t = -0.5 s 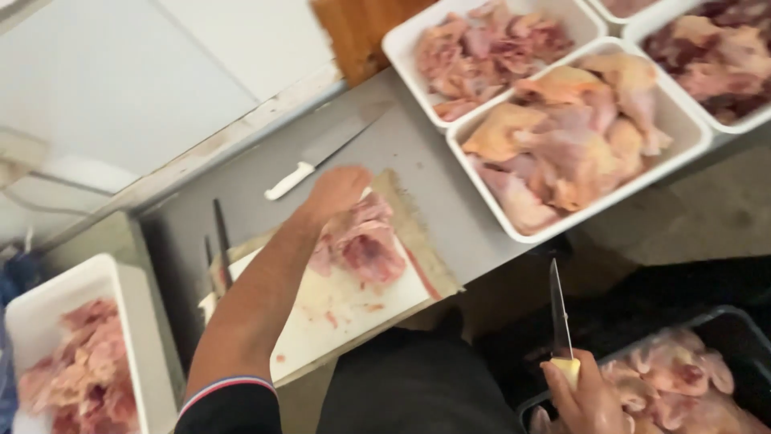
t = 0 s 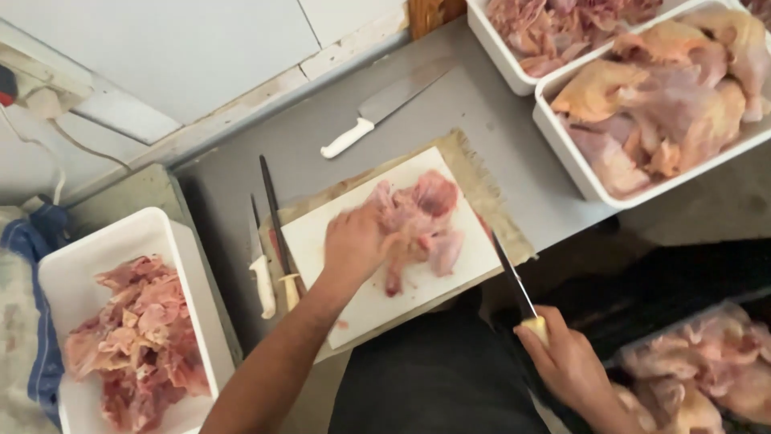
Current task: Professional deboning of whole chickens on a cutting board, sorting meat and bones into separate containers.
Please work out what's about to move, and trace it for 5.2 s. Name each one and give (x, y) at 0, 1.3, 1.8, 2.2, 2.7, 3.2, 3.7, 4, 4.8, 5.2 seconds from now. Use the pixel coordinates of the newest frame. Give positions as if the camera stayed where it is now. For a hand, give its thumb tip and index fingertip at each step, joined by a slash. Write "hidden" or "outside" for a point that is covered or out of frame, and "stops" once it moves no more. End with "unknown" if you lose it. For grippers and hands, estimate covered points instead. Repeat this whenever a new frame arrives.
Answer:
raw chicken carcass: (416, 225) (382, 231) (382, 233) (381, 232) (386, 234) (390, 236) (345, 260) (336, 263) (331, 249) (330, 246)
boning knife with cream handle: (528, 307) (459, 245) (463, 233) (483, 253) (455, 268) (504, 267) (386, 251) (421, 256) (411, 263) (412, 274)
left hand: (404, 240)/(387, 211) (387, 263)/(389, 237) (387, 265)/(387, 243) (385, 262)/(383, 245) (387, 266)/(382, 245) (406, 204)/(382, 157) (334, 274)/(297, 264) (355, 303)/(297, 274) (346, 268)/(318, 265) (353, 261)/(324, 253)
right hand: (522, 333)/(532, 314) (473, 257)/(472, 240) (472, 244)/(475, 231) (494, 265)/(500, 251) (455, 265)/(465, 257) (503, 294)/(519, 280) (378, 267)/(387, 260) (417, 270)/(427, 251) (394, 279)/(423, 269) (394, 286)/(424, 283)

